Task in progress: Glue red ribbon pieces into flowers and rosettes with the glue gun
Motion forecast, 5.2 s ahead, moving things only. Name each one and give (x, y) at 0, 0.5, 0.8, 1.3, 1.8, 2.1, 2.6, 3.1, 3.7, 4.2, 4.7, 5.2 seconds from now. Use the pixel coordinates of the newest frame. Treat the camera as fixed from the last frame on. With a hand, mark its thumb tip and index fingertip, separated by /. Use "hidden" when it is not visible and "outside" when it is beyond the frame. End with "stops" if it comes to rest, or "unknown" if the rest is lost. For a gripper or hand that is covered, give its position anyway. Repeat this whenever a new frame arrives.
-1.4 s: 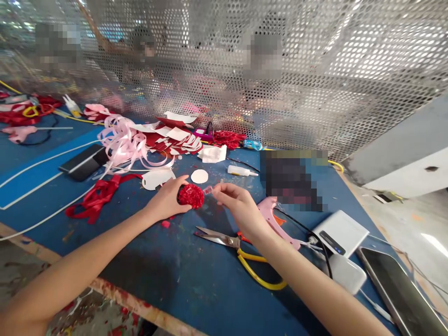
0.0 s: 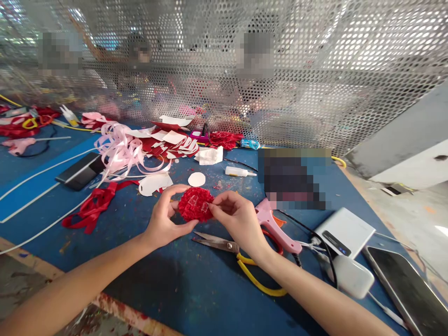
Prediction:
red ribbon rosette: (196, 204) (198, 203) (197, 206) (199, 210) (181, 198) (176, 197) stops
small red and gold ornament: (206, 207) (206, 207) (204, 210) (205, 212) (209, 207) (211, 205) (214, 201) (217, 244) (217, 246) (212, 238) (214, 242) hidden
pink hot glue gun: (268, 219) (268, 219) (268, 219) (268, 219) (266, 216) (264, 214) (304, 210) (274, 254) (268, 260) (261, 235) (235, 209) (235, 209)
left hand: (198, 220)/(186, 191) (199, 218)/(188, 188) (194, 209)/(186, 187) (193, 208)/(189, 192) (189, 191)/(190, 188) (218, 191)/(220, 191) (212, 199)/(210, 201) (186, 246)/(217, 241) (179, 253)/(217, 241) (188, 242)/(211, 236) (196, 244)/(212, 242) (165, 211)/(160, 210)
right hand: (210, 205)/(213, 206) (210, 203)/(219, 202) (208, 206)/(217, 205) (208, 208)/(214, 207) (269, 208)/(274, 205) (267, 226)/(275, 223) (315, 218)/(284, 220) (275, 267)/(267, 274) (270, 273)/(259, 273) (261, 242)/(261, 237) (226, 246)/(222, 243) (235, 215)/(232, 217)

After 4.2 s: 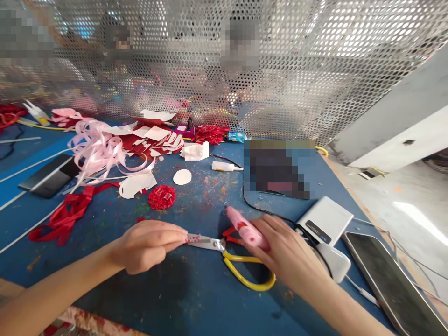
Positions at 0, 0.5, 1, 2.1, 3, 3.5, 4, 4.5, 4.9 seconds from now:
red ribbon rosette: (162, 197) (162, 197) (162, 197) (162, 197) (162, 197) (162, 197) (162, 197) (160, 198) (176, 209)
pink hot glue gun: (246, 230) (220, 205) stops
left hand: (170, 245)/(191, 238) (178, 247)/(193, 244) (146, 214)/(139, 214) (86, 225)/(90, 223) (91, 227)/(95, 226) (92, 227)/(95, 227) (92, 228)/(95, 226) (92, 228)/(95, 225) (118, 238)/(121, 232)
right hand: (245, 238)/(246, 232) (208, 246)/(203, 244) (218, 212)/(216, 215) (155, 193)/(158, 197) (163, 199)/(152, 194) (173, 200)/(155, 191) (173, 202)/(154, 194) (160, 206)/(157, 179) (184, 224)/(165, 200)

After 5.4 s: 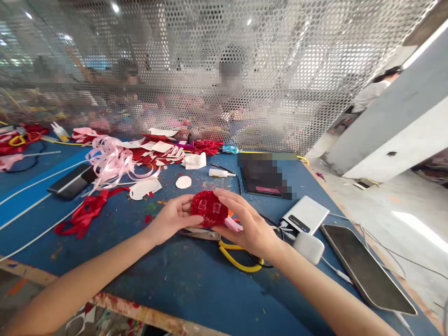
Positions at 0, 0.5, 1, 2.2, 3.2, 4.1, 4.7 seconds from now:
red ribbon rosette: (209, 209) (186, 197) (172, 184) (189, 204) (188, 206) (186, 202) (183, 202)
small red and gold ornament: (216, 208) (193, 192) (176, 181) (195, 201) hidden (190, 199) (186, 197)
pink hot glue gun: (233, 224) (221, 204) (255, 182) (231, 216) (224, 218) (225, 231) (224, 237)
left hand: (204, 218)/(207, 200) (181, 204)/(177, 195) (174, 189)/(172, 179) (193, 209)/(185, 193) (193, 211)/(187, 196) (185, 202)/(180, 193) (183, 201)/(179, 192)
right hand: (217, 223)/(217, 196) (226, 211)/(229, 212) (245, 192)/(240, 198) (207, 227)/(201, 212) (204, 229)/(199, 212) (214, 233)/(224, 241) (218, 233)/(219, 236)

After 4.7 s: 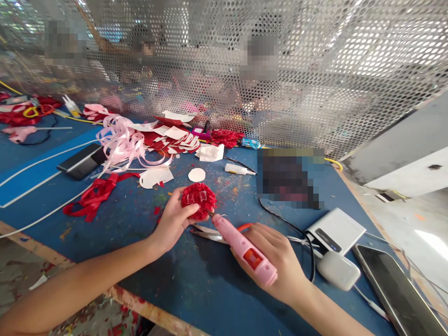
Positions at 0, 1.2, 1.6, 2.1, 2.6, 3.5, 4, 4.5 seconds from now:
red ribbon rosette: (199, 202) (191, 193) (197, 194) (198, 200) (209, 205) (200, 204) stops
small red and gold ornament: (203, 196) (194, 190) (201, 188) (203, 198) (215, 203) (206, 201) stops
pink hot glue gun: (244, 250) (263, 224) (254, 211) (241, 207) (241, 206) (243, 207) (250, 199) (250, 199)
left hand: (200, 202)/(195, 190) (200, 200)/(191, 184) (196, 194)/(195, 184) (205, 209)/(197, 188) (200, 202)/(206, 192) (188, 182)/(188, 181) (160, 156)/(154, 163) (183, 178)/(180, 179)
right hand: (239, 245)/(239, 248) (268, 220)/(263, 221) (257, 214)/(259, 218) (251, 219)/(250, 208) (252, 211)/(251, 209) (246, 219)/(249, 208) (250, 209)/(244, 202) (227, 200)/(224, 204)

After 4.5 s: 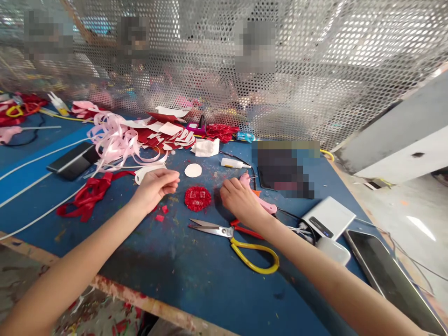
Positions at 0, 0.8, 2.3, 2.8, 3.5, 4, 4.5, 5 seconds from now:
red ribbon rosette: (197, 198) (198, 200) (212, 191) (208, 196) (195, 199) (192, 201) (188, 202) (188, 202)
scissors with red and yellow handles: (229, 232) (229, 232) (229, 232) (229, 233) (252, 224) (224, 212) (222, 204) (235, 200)
left hand: (179, 174)/(176, 175) (191, 184)/(193, 188) (203, 198)/(202, 201) (201, 196)/(201, 197) (191, 196)/(190, 197) (189, 197)/(189, 201) (182, 184)/(183, 186) (189, 184)/(191, 186)
right hand: (224, 194)/(222, 197) (208, 206)/(208, 211) (214, 204)/(212, 208) (235, 235)/(227, 229) (262, 227)/(276, 228) (232, 214)/(248, 213) (234, 208)/(244, 209) (238, 201)/(248, 199)

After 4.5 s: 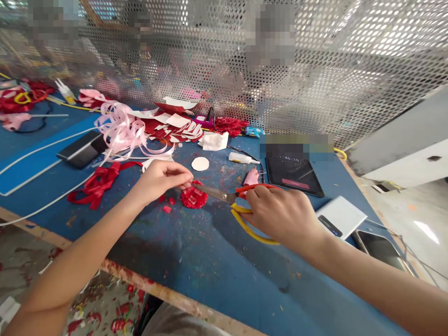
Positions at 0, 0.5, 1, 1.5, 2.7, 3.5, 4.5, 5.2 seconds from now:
red ribbon rosette: (194, 195) (194, 195) (194, 195) (194, 195) (194, 195) (195, 173) stops
scissors with red and yellow handles: (230, 199) (245, 195) (241, 198) (246, 195) (263, 188) (313, 177) hidden (271, 222)
left hand: (192, 176)/(193, 178) (198, 177)/(201, 179) (211, 192)/(211, 192) (210, 190)/(208, 193) unknown
right hand: (244, 203)/(254, 204) (248, 196)/(259, 194) (250, 198)/(257, 197) (261, 193)/(264, 192) (271, 187)/(279, 191) (314, 181)/(329, 183) unknown

